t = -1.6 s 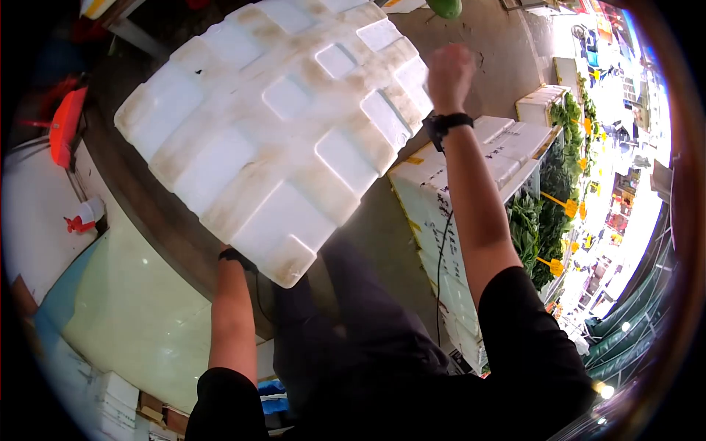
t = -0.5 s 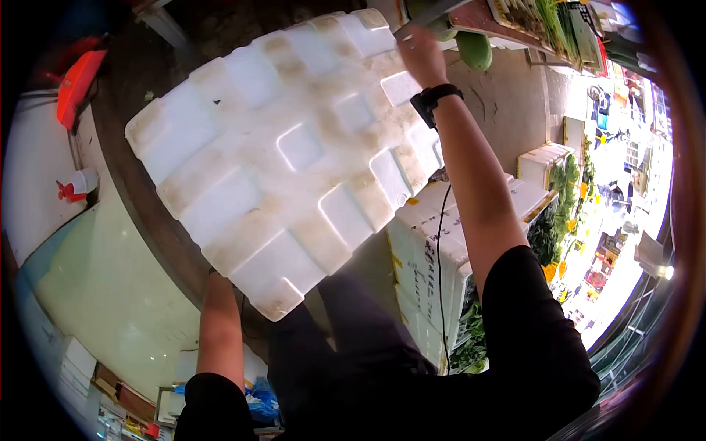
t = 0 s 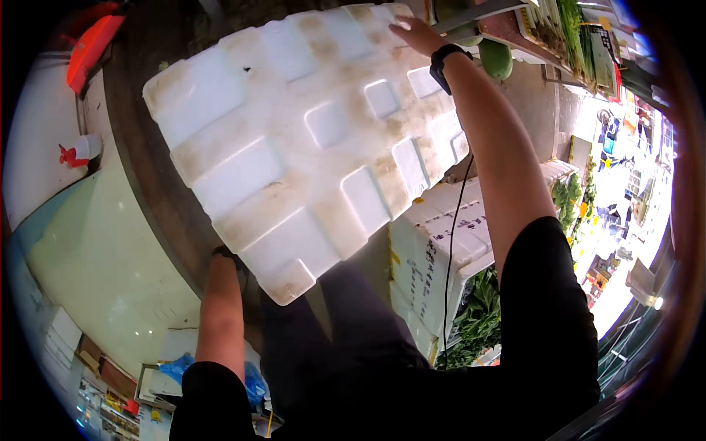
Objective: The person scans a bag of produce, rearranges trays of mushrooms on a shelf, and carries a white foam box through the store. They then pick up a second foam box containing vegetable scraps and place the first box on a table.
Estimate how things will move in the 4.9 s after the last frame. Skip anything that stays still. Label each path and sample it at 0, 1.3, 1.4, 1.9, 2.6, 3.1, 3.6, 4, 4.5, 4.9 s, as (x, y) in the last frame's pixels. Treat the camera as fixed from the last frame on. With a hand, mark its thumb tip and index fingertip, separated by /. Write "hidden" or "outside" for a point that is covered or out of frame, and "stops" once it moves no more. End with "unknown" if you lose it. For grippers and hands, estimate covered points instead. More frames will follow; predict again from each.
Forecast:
empty white foam box: (309, 143) (491, 214) (484, 226) (413, 233) (294, 239) (159, 204) (173, 171) (176, 168) stops
left hand: (217, 205)/(236, 198) (424, 384)/(434, 355) (423, 402)/(436, 376) (411, 409)/(422, 395) (333, 430)/(322, 430) (183, 361)/(183, 355) (171, 280)/(171, 271) (169, 256)/(169, 248) (182, 250)/(183, 244) (242, 229)/(242, 225)
right hand: (390, 29)/(397, 15) (548, 325)/(520, 305) (533, 337)/(516, 318) unknown

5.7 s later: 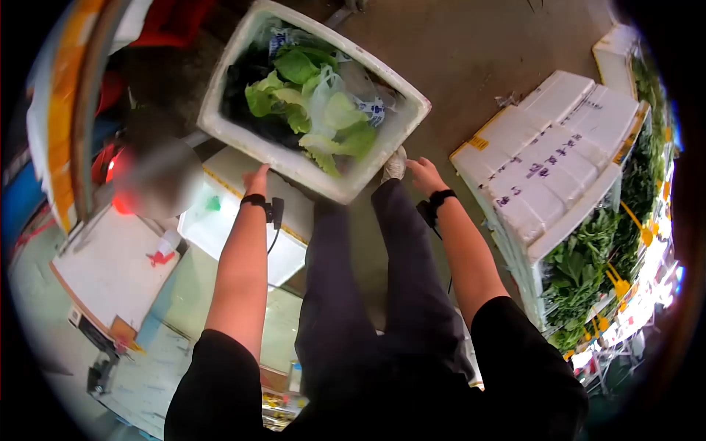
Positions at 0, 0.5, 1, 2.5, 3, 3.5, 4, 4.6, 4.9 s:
empty white foam box: (237, 220) (237, 220) (237, 220) (237, 220) (237, 220) (237, 220) (237, 220) (254, 221) (256, 221)
foam box with vegetable scraps: (313, 101) (311, 105) (274, 72) (248, 13) outside (238, 11) stops
left hand: (268, 160)/(259, 170) (262, 142)/(255, 148) (214, 122)/(210, 121) (203, 69)/(204, 65) (204, 47)/(208, 33) (215, 35)/(225, 35) (269, 222)/(279, 219) (302, 257)/(317, 253) (298, 259)/(306, 257)
right hand: (407, 161)/(414, 160) (377, 148)/(380, 148) (338, 122)/(345, 117) (275, 40)/(302, 38) outside (334, 23)/(333, 23) (451, 218)/(448, 211) (346, 183)/(345, 174) (349, 211)/(350, 200)

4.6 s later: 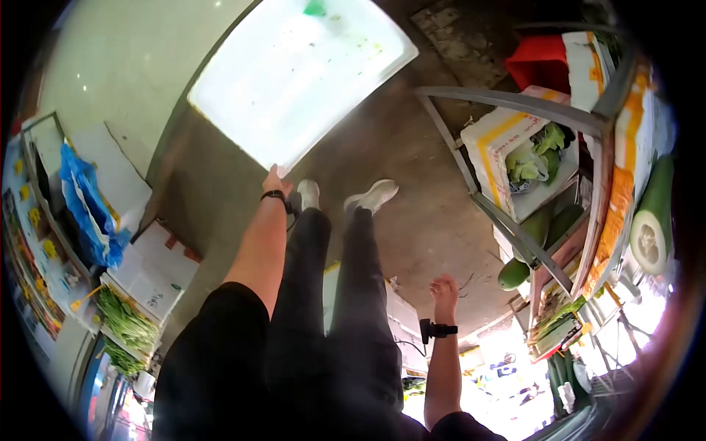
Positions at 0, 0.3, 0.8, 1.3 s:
empty white foam box: (300, 77) (302, 80) (197, 116) (101, 107)
left hand: (276, 165)/(275, 176) (271, 159)/(267, 161) (163, 261)/(167, 258) (96, 214)/(107, 218)
right hand: (443, 282)/(443, 276) (420, 282)/(420, 275) (435, 265)/(434, 251) (471, 40)/(460, 37)

